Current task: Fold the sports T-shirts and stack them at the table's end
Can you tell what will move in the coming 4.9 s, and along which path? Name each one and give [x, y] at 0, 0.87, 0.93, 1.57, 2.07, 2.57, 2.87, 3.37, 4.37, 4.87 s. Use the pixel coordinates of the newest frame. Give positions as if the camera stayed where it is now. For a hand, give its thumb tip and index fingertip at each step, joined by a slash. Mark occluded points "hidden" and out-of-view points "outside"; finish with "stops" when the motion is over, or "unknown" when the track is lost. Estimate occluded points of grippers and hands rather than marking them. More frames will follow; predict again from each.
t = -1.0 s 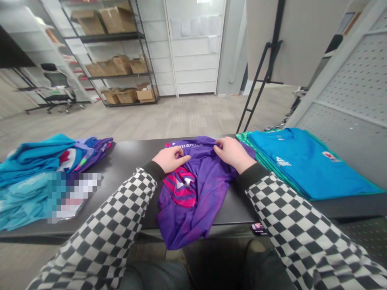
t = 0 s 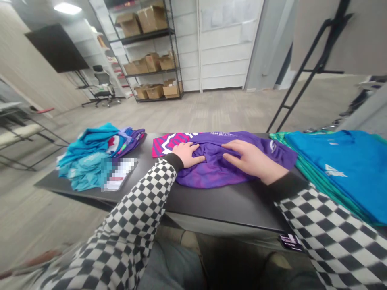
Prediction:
purple sports T-shirt with pink-striped sleeve: [219, 161] [226, 160] [224, 161] [226, 165] [225, 167] [225, 166] [224, 167] [222, 175] [229, 179] [215, 169]
left hand: [205, 157]/[198, 146] [192, 144]/[191, 142] [192, 144]/[191, 142] [189, 142]/[191, 141] [188, 144]/[190, 142] [188, 146]/[188, 142] [187, 146]/[187, 143] [186, 147]/[188, 143] [188, 147]/[191, 143] [188, 147]/[191, 142]
right hand: [221, 156]/[217, 148] [206, 201]/[202, 201] [209, 205]/[207, 209] [209, 224]/[211, 231] [210, 230]/[204, 223] [205, 213]/[200, 199] [197, 213]/[189, 197] [186, 251]/[179, 236] outside [186, 213]/[179, 204]

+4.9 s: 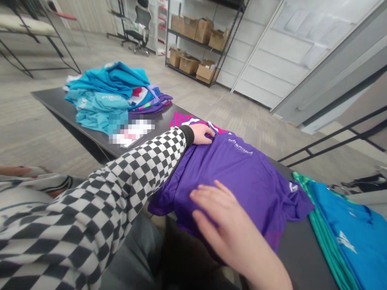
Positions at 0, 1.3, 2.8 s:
purple sports T-shirt with pink-striped sleeve: [236, 181] [205, 182] [205, 182]
left hand: [210, 142]/[214, 138] [193, 133]/[186, 125] [203, 139]/[201, 128]
right hand: [197, 215]/[190, 200] [262, 171]/[264, 165] [271, 191]/[271, 191]

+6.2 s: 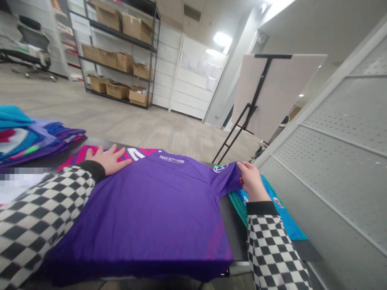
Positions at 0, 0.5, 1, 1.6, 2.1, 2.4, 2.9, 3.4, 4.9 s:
purple sports T-shirt with pink-striped sleeve: [151, 213] [140, 217] [146, 217] [150, 212] [145, 208] [145, 198] [144, 206] [136, 206] [146, 204]
left hand: [132, 158]/[124, 148] [134, 159]/[133, 150] [135, 158]/[134, 152] [146, 165]/[138, 167] [148, 167]/[147, 162] [193, 258]/[202, 249] outside outside [134, 175]/[130, 175]
right hand: [235, 162]/[237, 165] [159, 157]/[160, 155] [192, 171]/[188, 165] [189, 167]/[188, 160] [184, 169]/[184, 161] [183, 170]/[183, 162] [182, 168]/[183, 160] [182, 168]/[183, 160] [185, 167]/[185, 160]

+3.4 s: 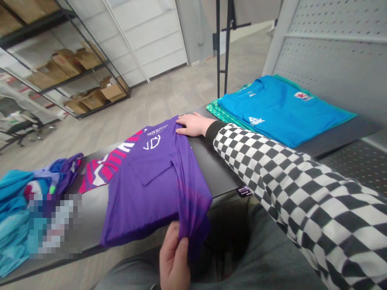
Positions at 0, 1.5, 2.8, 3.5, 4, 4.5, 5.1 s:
purple sports T-shirt with pink-striped sleeve: [151, 184] [163, 177] [156, 182] [169, 182] [172, 182] [174, 181] [175, 178]
left hand: [184, 233]/[188, 228] [135, 164]/[136, 165] [87, 159]/[87, 163] [156, 134]/[159, 131] [135, 138]/[137, 139] [139, 137]/[139, 135] [148, 142]/[150, 135]
right hand: [176, 132]/[175, 124] [178, 128]/[177, 123] [171, 129]/[172, 121] [172, 126]/[176, 129] [176, 141]/[186, 143] [179, 138]/[181, 136] [180, 133]/[178, 124]

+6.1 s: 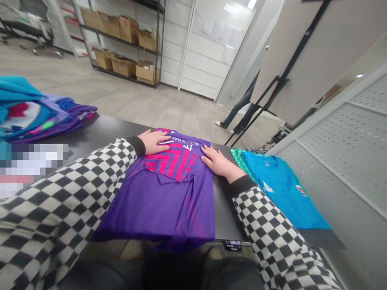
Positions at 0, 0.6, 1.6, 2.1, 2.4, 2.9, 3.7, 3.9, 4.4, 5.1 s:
purple sports T-shirt with pink-striped sleeve: [169, 189] [169, 190] [169, 189] [174, 200] [176, 194] [182, 194] [181, 193] [182, 193] [173, 189] [175, 189]
left hand: [169, 147]/[170, 138] [164, 136]/[163, 129] [102, 230]/[105, 238] [116, 242]/[104, 261] [117, 243]/[103, 261] [133, 246]/[125, 261] [142, 162]/[131, 178] [166, 141]/[156, 145] [154, 129]/[152, 135] [161, 133]/[163, 131]
right hand: [200, 157]/[199, 148] [201, 158]/[200, 149] [194, 163]/[193, 153] [196, 154]/[194, 147] [192, 154]/[195, 155] [206, 144]/[205, 145] [202, 149]/[204, 153] [202, 149]/[205, 153] [205, 147]/[206, 149] [194, 161]/[197, 151]

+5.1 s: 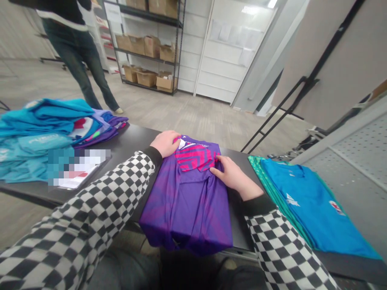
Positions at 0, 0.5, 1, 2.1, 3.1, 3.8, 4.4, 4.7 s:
purple sports T-shirt with pink-striped sleeve: [190, 193] [188, 193] [189, 192] [189, 195] [187, 198] [189, 244] [194, 174] [192, 173]
left hand: [179, 140]/[180, 138] [180, 147]/[182, 141] [191, 156]/[193, 152] [169, 144]/[172, 135] [154, 273]/[151, 263] outside [178, 138]/[175, 142] [178, 139]/[174, 143]
right hand: [210, 168]/[213, 157] [213, 178]/[215, 161] [198, 168]/[196, 169] [214, 161]/[211, 154] [190, 275]/[191, 271] outside [218, 145]/[218, 151] [215, 146]/[216, 151]

